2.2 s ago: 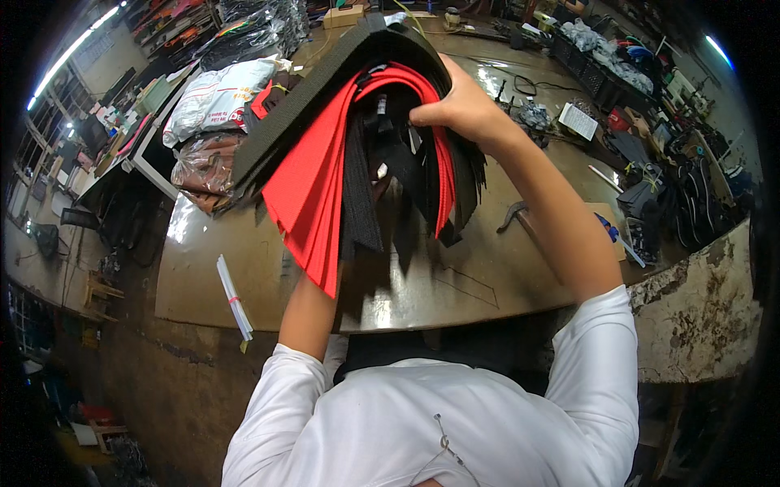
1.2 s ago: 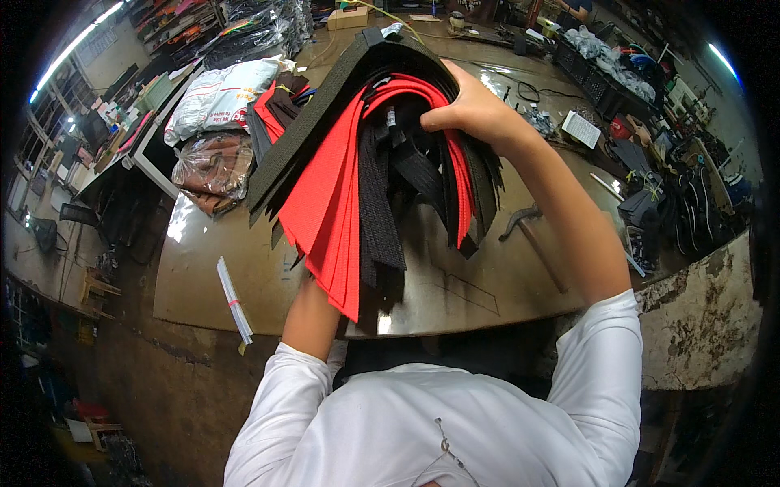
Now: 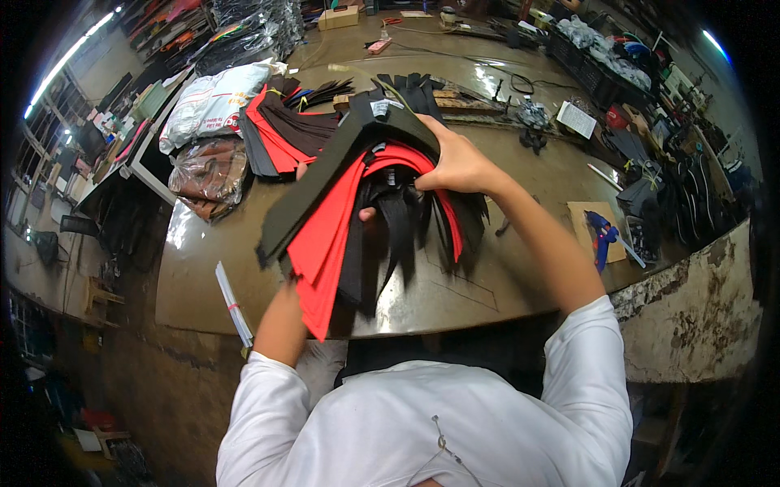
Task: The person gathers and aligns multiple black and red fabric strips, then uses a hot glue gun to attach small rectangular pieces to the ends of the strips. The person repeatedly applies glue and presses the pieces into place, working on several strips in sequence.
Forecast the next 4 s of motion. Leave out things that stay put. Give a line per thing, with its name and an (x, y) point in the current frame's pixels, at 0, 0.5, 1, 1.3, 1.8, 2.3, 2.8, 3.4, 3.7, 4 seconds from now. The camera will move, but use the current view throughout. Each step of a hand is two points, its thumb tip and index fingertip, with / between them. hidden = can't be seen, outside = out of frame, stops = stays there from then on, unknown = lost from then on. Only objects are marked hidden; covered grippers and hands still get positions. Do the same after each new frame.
bundle of olive, red and black fabric strips: (372, 156) (372, 206) (370, 210) (374, 209) (374, 209) (373, 211) (379, 207) stops
yellow-green tying string: (396, 95) (398, 168) (407, 176) (407, 176) (411, 180) (513, 126) (424, 233) (416, 243) (415, 255) (426, 278)
left hand: (351, 216)/(366, 194) (256, 208)/(259, 211) (376, 263)/(362, 251) (370, 263)/(362, 263) (330, 323)/(333, 316) (349, 201)/(340, 196) (370, 233)/(368, 189) (372, 240)/(345, 174) (367, 240)/(354, 176) (374, 238)/(354, 175)
right hand: (416, 183)/(412, 117) (412, 234)/(407, 174) (398, 215)/(417, 172) (408, 207)/(423, 180) (417, 193)/(425, 185) (494, 133)/(486, 140) (435, 234)/(446, 199) (412, 258)/(426, 253) (419, 254)/(430, 263) (427, 274)/(449, 262)

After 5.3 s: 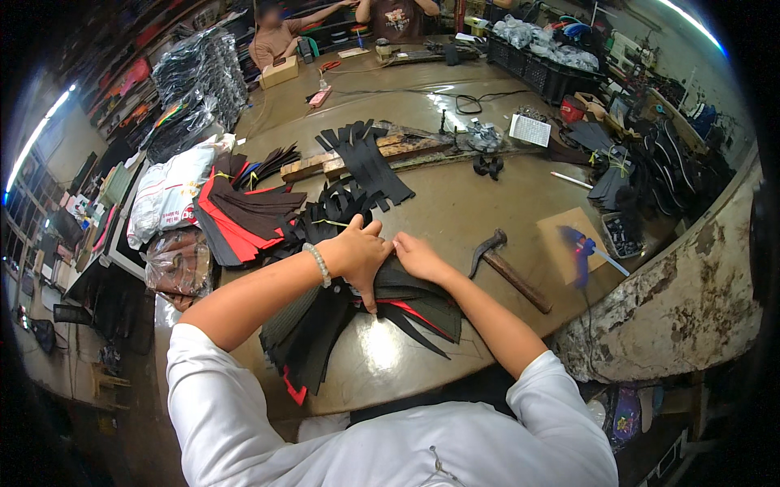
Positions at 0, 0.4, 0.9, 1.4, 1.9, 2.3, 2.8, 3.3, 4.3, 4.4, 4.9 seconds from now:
bundle of olive, red and black fabric strips: (360, 293) (358, 294) (360, 300) (356, 289) (364, 280) (361, 276) (361, 276) (365, 278) (369, 277) (369, 278) (337, 287)
yellow-green tying string: (392, 247) (395, 253) (386, 274) (377, 299) (366, 326) (370, 317) (372, 309) (381, 253) (391, 265) (392, 267) (342, 284)
left hand: (363, 314)/(383, 249) (361, 313)/(386, 262) (358, 313)/(390, 276) (355, 306)/(386, 265) (388, 293)/(391, 241) (387, 226)/(367, 222) (381, 216)/(367, 208) (379, 245)/(376, 233) (389, 272)/(391, 265) (391, 271)/(391, 266) (353, 267)/(347, 264)
right hand: (392, 242)/(394, 245) (398, 249)/(404, 251) (398, 254)/(402, 257) (395, 278)/(379, 287) (379, 352)/(375, 341) (381, 349)/(376, 342) (387, 345)/(370, 335) (388, 210)/(389, 213) (390, 221)/(392, 227) (390, 222)/(390, 228) (398, 279)/(385, 286)

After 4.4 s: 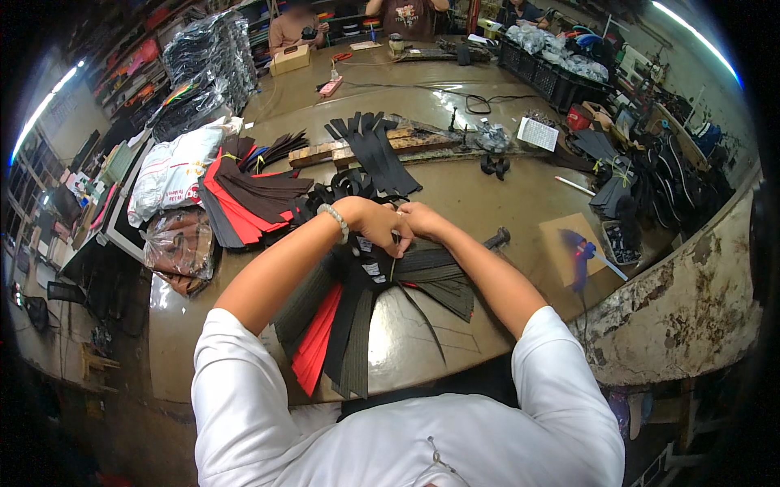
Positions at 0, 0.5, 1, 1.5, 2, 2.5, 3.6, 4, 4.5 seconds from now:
bundle of olive, red and black fabric strips: (372, 268) (340, 275) (357, 287) (362, 283) (363, 289) (363, 283) (348, 293) stops
yellow-green tying string: (395, 258) (346, 272) (372, 272) (377, 266) (381, 269) (384, 272) (357, 281) (363, 284) (366, 282)
left hand: (395, 262)/(395, 256) (360, 254)/(353, 251) (376, 241)/(369, 235) (379, 244)/(372, 241) (370, 245)/(364, 246) (371, 256)/(362, 259) (359, 297)/(358, 287) (355, 287)/(356, 288) (352, 290)/(346, 294)
right hand: (395, 214)/(394, 220) (401, 270)/(387, 276) (382, 293)/(365, 294) (415, 316)/(413, 303) (413, 257)/(399, 253) (390, 263)/(391, 258) (351, 276)/(354, 268) (373, 311)/(368, 290) (378, 272)/(389, 270)

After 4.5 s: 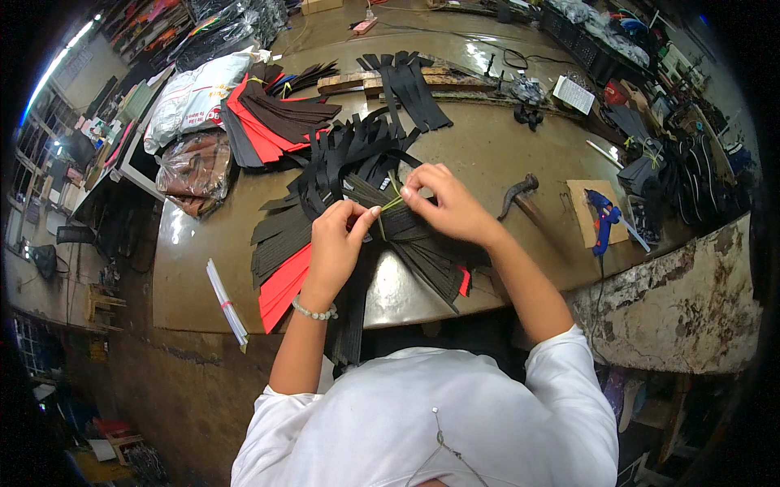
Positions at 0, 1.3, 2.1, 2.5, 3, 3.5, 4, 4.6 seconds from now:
bundle of olive, red and black fabric strips: (366, 225) (366, 225) (364, 221) (359, 208) (361, 205) (380, 205) (376, 213) (371, 225)
yellow-green tying string: (388, 205) (400, 208) (430, 279) (426, 284) (409, 236) (411, 152) (400, 174) (398, 165)
left hand: (372, 212)/(364, 217) (406, 272)/(400, 265) (356, 262)/(330, 235) (334, 221)/(321, 184) (399, 269)/(410, 283) (370, 244)/(378, 158) (363, 243)/(398, 179) (363, 246)/(402, 199)
right hand: (402, 194)/(413, 195) (418, 143)/(425, 153) (401, 239)/(401, 198) (392, 216)/(393, 191) (461, 134)/(442, 165) (428, 163)/(428, 164) (402, 174)/(397, 184) (407, 181)/(402, 190)

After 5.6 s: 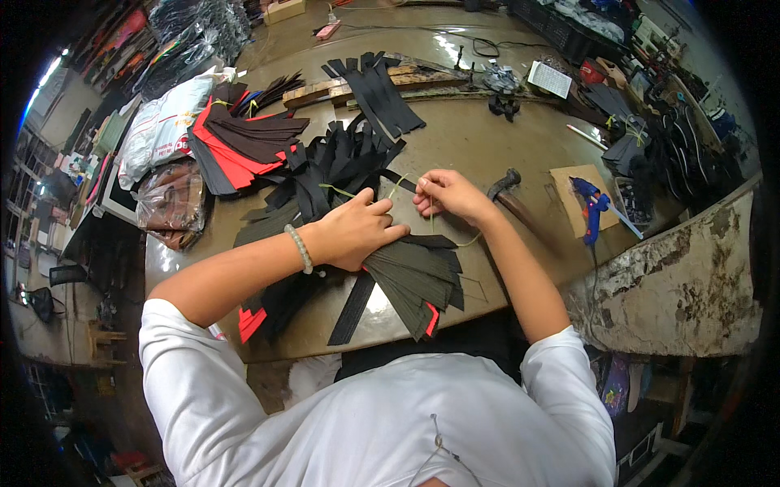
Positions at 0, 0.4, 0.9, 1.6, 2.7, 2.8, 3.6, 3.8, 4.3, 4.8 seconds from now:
bundle of olive, red and black fabric strips: (353, 247) (354, 243) (360, 186) (358, 214) (358, 214) (355, 218) (363, 222) (361, 216) (368, 225) (368, 225)
yellow-green tying string: (406, 178) (410, 181) (372, 230) (378, 237) (378, 205) (376, 202) (385, 192) (391, 183) (384, 188) (386, 204)
left hand: (364, 256)/(403, 232) (359, 260)/(401, 230) (378, 200)/(399, 146) (371, 158)/(363, 145) (356, 240)/(290, 196) (359, 246)/(303, 195) (360, 259)/(315, 196) (340, 244)/(317, 185) (351, 196)/(349, 187) (389, 210)/(385, 209)
right hand: (419, 180)/(416, 191) (428, 180)/(423, 188) (382, 269)/(378, 254) (387, 273)/(383, 264) (379, 195)/(374, 189) (379, 193)/(374, 187) (388, 184)/(383, 184) (397, 178)/(392, 176) (393, 185)/(390, 184) (383, 195)/(378, 186)

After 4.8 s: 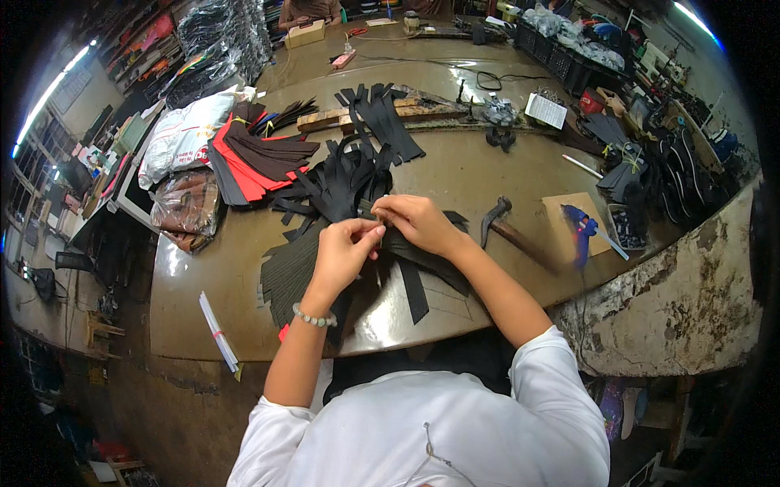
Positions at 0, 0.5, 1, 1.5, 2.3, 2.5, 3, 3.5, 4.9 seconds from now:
bundle of olive, red and black fabric strips: (366, 243) (366, 243) (366, 243) (351, 257) (341, 264) (341, 266) (348, 268) (350, 266) (344, 261)
yellow-green tying string: (381, 224) (382, 214) (381, 214) (374, 241) (366, 261) (362, 263) (365, 259) (372, 254) (369, 240)
left hand: (383, 229)/(380, 229) (377, 225)/(375, 217) (371, 224)/(372, 227) (357, 243)/(357, 245) (344, 261)/(348, 272) (347, 260)/(347, 270) (352, 265)/(354, 257) (355, 268)/(353, 268) (364, 252)/(360, 244)
right hand: (379, 215)/(375, 207) (378, 199)/(376, 191) (384, 236)/(383, 228) (386, 232)/(394, 236) (371, 241)/(380, 247) (373, 253)/(374, 249) (372, 250)/(375, 245) (390, 224)/(387, 235) (368, 222)/(372, 227)

